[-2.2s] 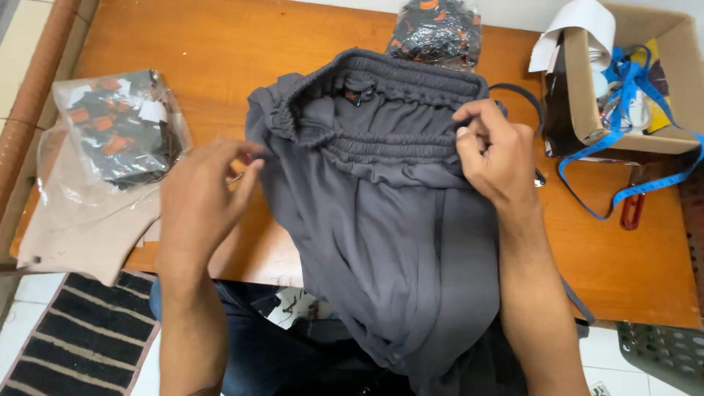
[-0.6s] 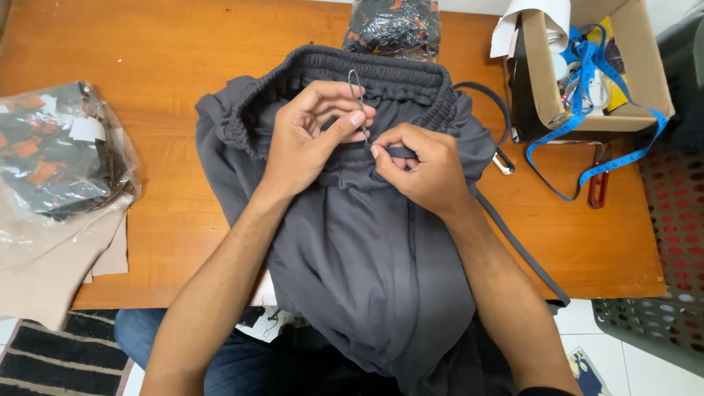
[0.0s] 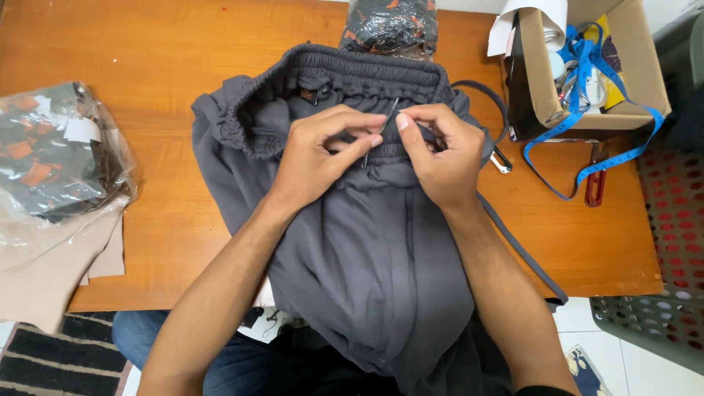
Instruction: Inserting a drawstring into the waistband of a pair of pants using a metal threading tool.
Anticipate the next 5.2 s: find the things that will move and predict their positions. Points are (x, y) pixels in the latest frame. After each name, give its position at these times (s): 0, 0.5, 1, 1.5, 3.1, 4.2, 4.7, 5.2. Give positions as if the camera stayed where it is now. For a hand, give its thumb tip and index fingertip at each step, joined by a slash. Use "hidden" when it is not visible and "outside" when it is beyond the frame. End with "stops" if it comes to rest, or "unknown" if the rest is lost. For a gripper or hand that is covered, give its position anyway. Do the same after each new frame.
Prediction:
metal wire threading tool: (381, 132) (381, 133) (373, 149) (449, 119) (360, 124) (406, 177) (432, 216) (419, 207)
dark gray drawstring: (495, 218) (496, 217) (494, 217) (333, 71) (502, 31) (395, 179) (383, 197) (395, 247)
left hand: (378, 139)/(382, 117) (378, 142)/(384, 125) (374, 128)/(376, 119) (134, 35)/(144, 34) (349, 118)/(336, 113) (381, 203)/(375, 187) (354, 217)/(344, 218) (425, 206)/(419, 175)
right hand: (405, 114)/(401, 112) (399, 113)/(388, 102) (373, 139)/(379, 126) (466, 97)/(468, 93) (481, 70)/(451, 59) (422, 150)/(410, 156) (433, 168)/(424, 183) (427, 169)/(423, 175)

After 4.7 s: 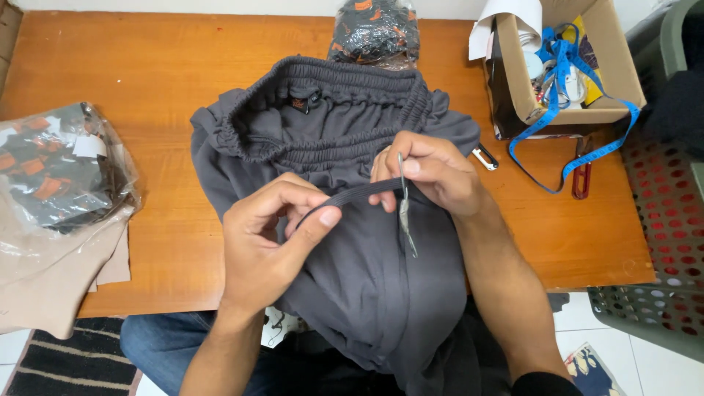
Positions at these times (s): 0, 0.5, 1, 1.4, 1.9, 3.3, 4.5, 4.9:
metal wire threading tool: (405, 207) (396, 201) (406, 116) (564, 197) (393, 157) (363, 152) (366, 153) (364, 144)
dark gray drawstring: (363, 192) (381, 242) (421, 132) (575, 224) (409, 201) (422, 213) (425, 212) (422, 195)
left hand: (335, 211)/(325, 213) (398, 198)/(391, 170) (411, 71)/(410, 71) (496, 61)/(498, 48) (394, 119)/(391, 111) (336, 155)/(341, 147) (343, 150)/(347, 148) (338, 144)/(344, 141)
right hand: (405, 164)/(400, 179) (403, 165)/(402, 172) (428, 154)/(429, 156) (576, 191)/(456, 213) (442, 164)/(427, 98) (369, 152)/(367, 153) (368, 155)/(370, 145) (381, 145)/(375, 143)

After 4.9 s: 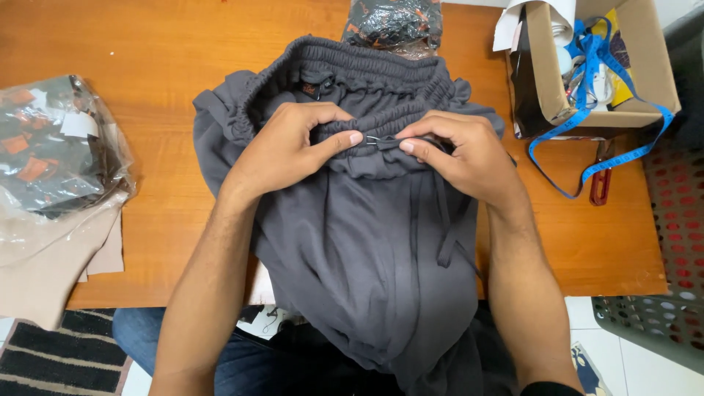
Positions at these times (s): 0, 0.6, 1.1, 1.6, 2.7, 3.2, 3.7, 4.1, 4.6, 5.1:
metal wire threading tool: (383, 140) (384, 145) (380, 143) hidden (406, 147) (407, 150) (414, 153) (399, 158) hidden hidden
dark gray drawstring: (443, 198) (436, 207) (436, 213) (438, 215) (422, 201) (437, 219) (446, 218) (436, 228) (458, 183) (454, 224)
left hand: (355, 139)/(361, 136) (360, 139)/(365, 131) (363, 141)/(369, 127) (364, 144)/(375, 121) (354, 135)/(365, 112) (359, 149)/(368, 119) (360, 146)/(370, 128) (361, 149)/(372, 136) (391, 132)/(368, 146) (371, 111)/(362, 118)
right hand: (401, 141)/(395, 139) (384, 149)/(386, 138) (380, 138)/(377, 138) (378, 132)/(382, 132) (411, 147)/(404, 137) (388, 151)/(386, 136) (385, 148)/(385, 146) (370, 149)/(368, 150) (437, 102)/(434, 97) (396, 131)/(391, 132)

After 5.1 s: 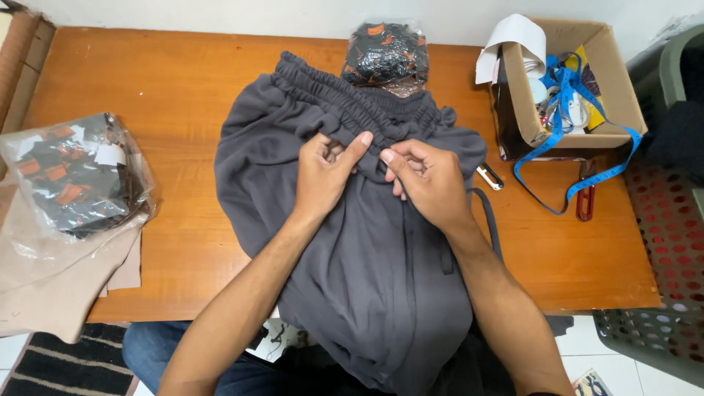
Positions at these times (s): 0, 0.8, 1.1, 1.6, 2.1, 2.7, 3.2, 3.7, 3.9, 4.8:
dark gray drawstring: (443, 236) (455, 241) (449, 241) (387, 153) (481, 214) (483, 208) (484, 210) stops
left hand: (366, 137)/(358, 144) (365, 131)/(359, 119) (371, 131)/(361, 115) (348, 122)/(345, 116) (357, 132)/(351, 133) (349, 123)/(349, 126) (334, 124)/(330, 127) (355, 131)/(348, 129) (353, 124)/(349, 120) (372, 143)/(362, 129)
right hand: (387, 153)/(384, 155) (397, 147)/(403, 126) (387, 156)/(391, 129) (391, 165)/(389, 162) (377, 162)/(373, 163) (385, 156)/(381, 156) (377, 165)/(383, 167) (377, 158)/(384, 163) (366, 179)/(374, 165) (382, 164)/(391, 157)

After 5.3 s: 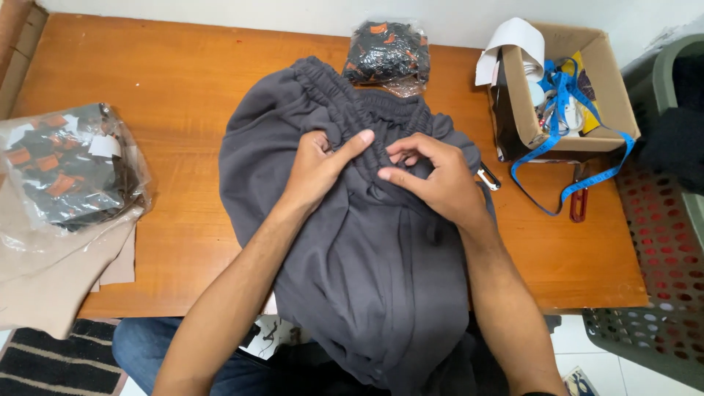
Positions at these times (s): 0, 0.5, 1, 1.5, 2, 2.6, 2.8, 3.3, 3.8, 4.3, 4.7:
metal wire threading tool: hidden (378, 177) (373, 176) (380, 174) (363, 185) (416, 164) (415, 172) (399, 166) (407, 178) (408, 184) (404, 178)
dark gray drawstring: (487, 204) (489, 202) (490, 207) (433, 233) (483, 213) (465, 234) (465, 236) (444, 228) (461, 235) stops
left hand: (372, 134)/(368, 130) (365, 130)/(369, 128) (363, 134)/(363, 126) (355, 118)/(356, 112) (349, 121)/(338, 110) (325, 117)/(312, 88) (347, 156)/(352, 122) (351, 170)/(340, 160) (351, 169)/(344, 163) (350, 171)/(344, 165) (353, 178)/(346, 170)
right hand: (384, 171)/(389, 146) (383, 183)/(390, 155) (380, 183)/(389, 163) (382, 180)/(392, 164) (370, 183)/(372, 170) (422, 165)/(416, 148) (414, 173)/(411, 162) (407, 165)/(404, 159) (415, 181)/(407, 168) (416, 185)/(407, 173) (407, 184)/(404, 175)

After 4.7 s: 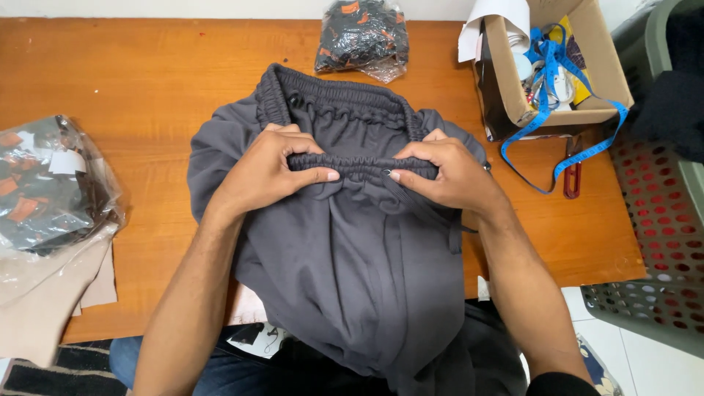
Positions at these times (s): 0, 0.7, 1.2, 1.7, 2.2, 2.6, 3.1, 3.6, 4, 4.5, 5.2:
dark gray sweatpants: (343, 224) (341, 223) (344, 225) (338, 222) (338, 220) (339, 218) (340, 224) (336, 227) (333, 233) (340, 246) (331, 243)
dark gray drawstring: (455, 231) (455, 234) (457, 240) (448, 237) (437, 230) (436, 225) (500, 210) (496, 209) (493, 231) (499, 245) (490, 267)
left hand: (336, 179)/(328, 170) (343, 189)/(336, 181) (357, 191)/(356, 181) (357, 191)/(348, 182) (346, 178)/(339, 169) (344, 174)/(339, 167) (348, 187)/(346, 170) (329, 148)/(335, 150) (361, 154)/(339, 131) (356, 170)/(363, 159) (319, 105)/(319, 86)
right hand: (394, 178)/(390, 169) (387, 189)/(376, 184) (388, 200)/(378, 186) (377, 193)/(371, 183) (375, 178)/(375, 152) (388, 177)/(397, 182) (375, 188)/(362, 168) (392, 179)/(389, 160) (381, 231)/(379, 215) (377, 233)/(373, 231) (375, 197)/(371, 196)

